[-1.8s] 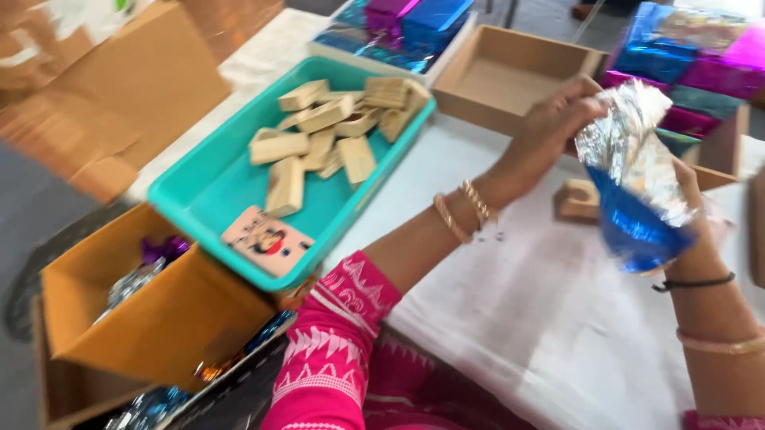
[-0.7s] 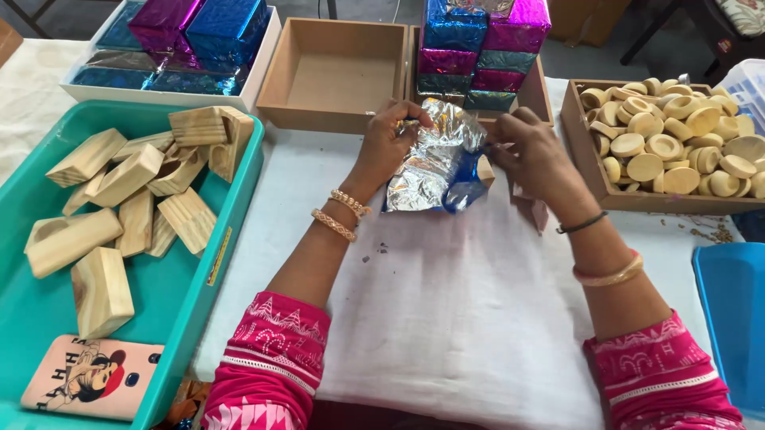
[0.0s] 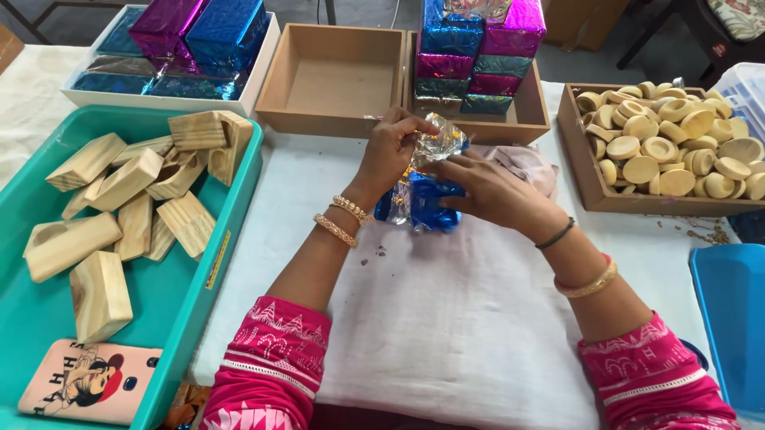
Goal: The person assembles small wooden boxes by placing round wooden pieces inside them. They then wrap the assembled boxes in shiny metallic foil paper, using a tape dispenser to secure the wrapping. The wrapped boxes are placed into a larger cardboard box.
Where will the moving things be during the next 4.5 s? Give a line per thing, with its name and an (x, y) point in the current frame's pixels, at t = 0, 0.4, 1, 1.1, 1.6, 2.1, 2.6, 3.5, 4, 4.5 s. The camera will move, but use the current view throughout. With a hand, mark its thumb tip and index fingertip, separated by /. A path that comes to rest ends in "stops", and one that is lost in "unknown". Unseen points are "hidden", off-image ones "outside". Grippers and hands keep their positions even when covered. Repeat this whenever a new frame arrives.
blue and silver foil wrapping sheet: (428, 177) (431, 162) (435, 186) (430, 186) (428, 190) (445, 172) (443, 229) (438, 189) (439, 191) (421, 186)
rectangular wooden block: hidden hidden hidden hidden hidden hidden hidden hidden (502, 170) (485, 174)
left hand: (416, 139)/(434, 130) (386, 127)/(407, 121) (387, 145)/(405, 134) (387, 152)/(405, 139) (384, 147)/(395, 135) (361, 123)/(371, 118) (443, 181)/(462, 175) (420, 186)/(437, 138) (421, 194)/(433, 138) (407, 184)/(416, 128)
right hand: (442, 204)/(427, 171) (490, 195)/(482, 183) (481, 163)/(488, 146) (478, 175)/(485, 147) (478, 189)/(488, 169) (495, 149)/(497, 146) (483, 161)/(479, 141) (480, 188)/(476, 151) (491, 193)/(492, 149) (479, 198)/(481, 160)

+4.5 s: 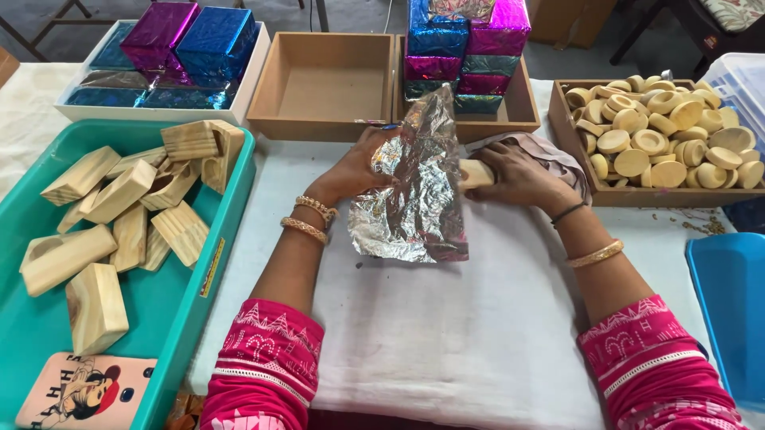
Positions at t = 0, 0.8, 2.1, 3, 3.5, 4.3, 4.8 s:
blue and silver foil wrapping sheet: (414, 189) (401, 199) (432, 203) (425, 191) (430, 191) (426, 209) (428, 208)
rectangular wooden block: (476, 176) (470, 178) (430, 177) (424, 189) (428, 190) hidden hidden
left hand: (399, 188)/(406, 132) (405, 195)/(409, 140) (390, 183)/(414, 141) (402, 156)/(403, 131) (399, 147)/(402, 142) (403, 173)/(398, 180) (422, 205)/(428, 168)
right hand: (471, 199)/(472, 161) (476, 202)/(480, 158) (443, 199)/(440, 163) (431, 214)/(436, 174) (435, 201)/(442, 165) (472, 205)/(454, 196) (473, 216)/(459, 207)

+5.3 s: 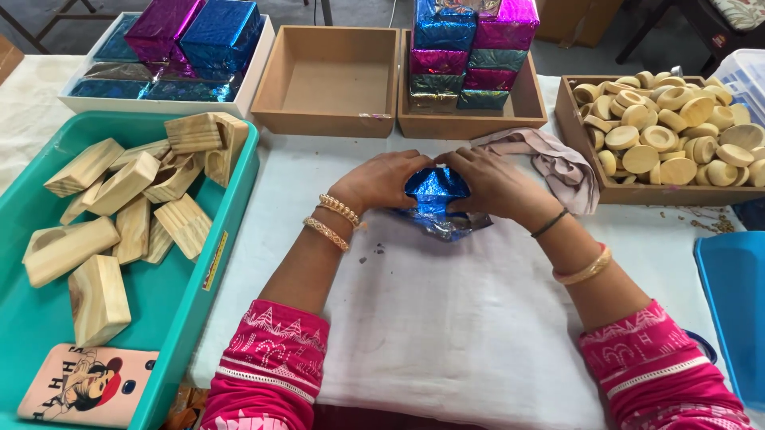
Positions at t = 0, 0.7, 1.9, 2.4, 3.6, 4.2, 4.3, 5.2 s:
blue and silver foil wrapping sheet: (438, 199) (431, 197) (437, 201) (433, 203) (427, 190) (424, 190) (426, 189) (433, 190)
left hand: (414, 205)/(433, 166) (396, 207)/(436, 164) (413, 210)/(430, 168) (413, 210)/(430, 170) (409, 218)/(420, 189) (411, 179)/(399, 174) (410, 179)/(398, 172) (422, 195)/(436, 187)
right hand: (450, 208)/(438, 163) (464, 216)/(436, 167) (469, 215)/(440, 168) (453, 241)/(440, 201) (448, 182)/(454, 175) (447, 185)/(453, 175) (448, 183)/(454, 175) (448, 181)/(448, 162)

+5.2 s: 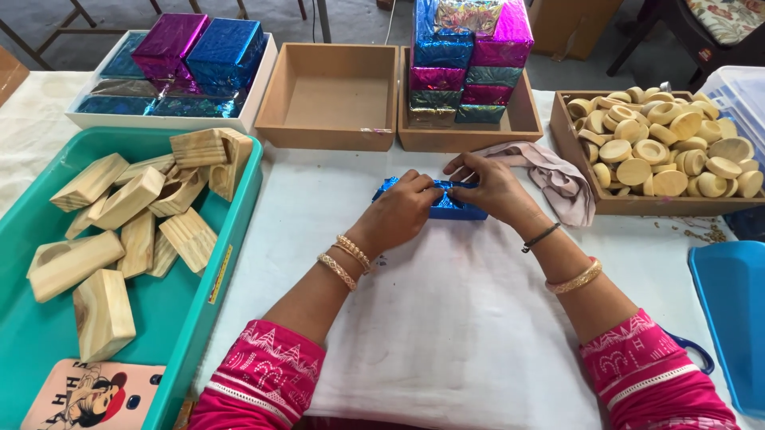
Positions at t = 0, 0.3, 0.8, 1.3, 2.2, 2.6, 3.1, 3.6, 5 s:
strip of clear tape: hidden hidden hidden hidden outside outside (676, 348) (439, 188) hidden
right hand: (452, 192)/(451, 174) (465, 192)/(467, 172) (519, 166)/(521, 154) outside outside outside (686, 361)/(710, 361) (445, 197)/(440, 174) (492, 163)/(508, 163)

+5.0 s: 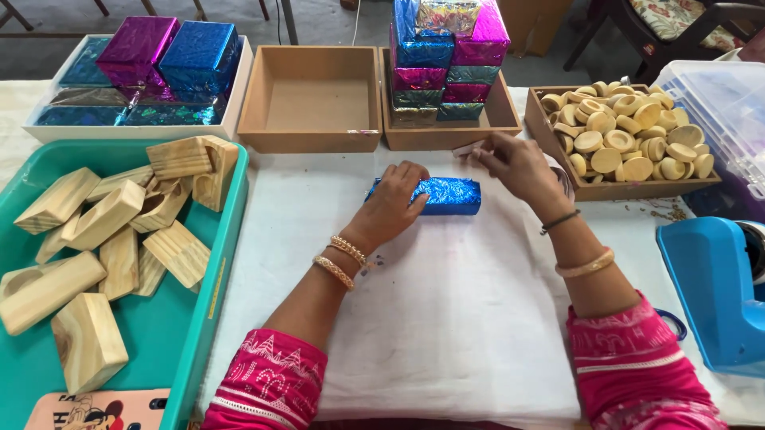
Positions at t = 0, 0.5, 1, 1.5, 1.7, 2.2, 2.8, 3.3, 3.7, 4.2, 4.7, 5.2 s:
blue and silver foil wrapping sheet: (430, 196) (429, 160) (442, 158) (435, 186) (437, 185) (438, 189) (439, 188) (437, 189) stops
rectangular wooden block: hidden hidden (455, 121) (436, 165) (436, 165) hidden hidden hidden hidden hidden hidden hidden
left hand: (429, 201)/(427, 176) (430, 191)/(404, 155) (440, 211)/(421, 156) (428, 210)/(423, 161) (443, 184)/(433, 161) (435, 167)/(433, 161) (432, 164)/(429, 157) (422, 175)/(410, 166) (432, 170)/(424, 171) (431, 173)/(419, 164) (438, 182)/(443, 171) (435, 178)/(437, 168)
right hand: (475, 153)/(489, 152) (434, 216)/(444, 222) (449, 176)/(450, 146) (451, 202)/(443, 168) (449, 203)/(442, 165) (444, 185)/(459, 162) (446, 171)/(454, 145) (448, 172)/(443, 144) (443, 172)/(437, 148) (437, 166)/(440, 156) (440, 163)/(444, 157) (438, 164)/(448, 158)

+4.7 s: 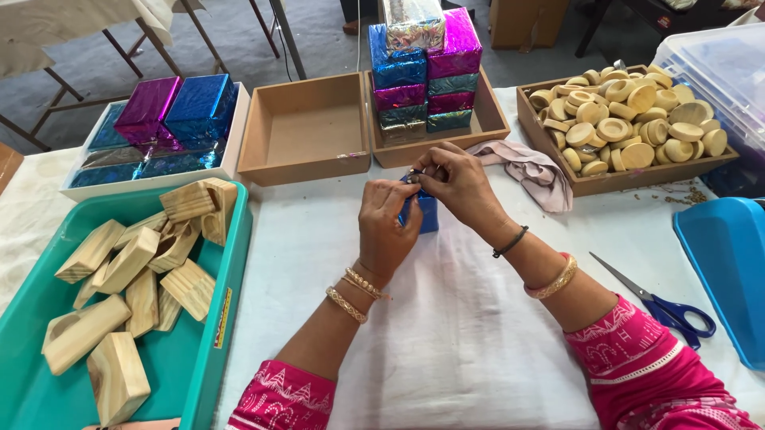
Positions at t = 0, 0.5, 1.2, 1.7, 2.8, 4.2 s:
right hand: (416, 178)/(420, 171) (414, 179)/(423, 173) (417, 185)/(406, 170) (419, 168)/(414, 168) (430, 203)/(414, 187) (630, 187)/(659, 166)

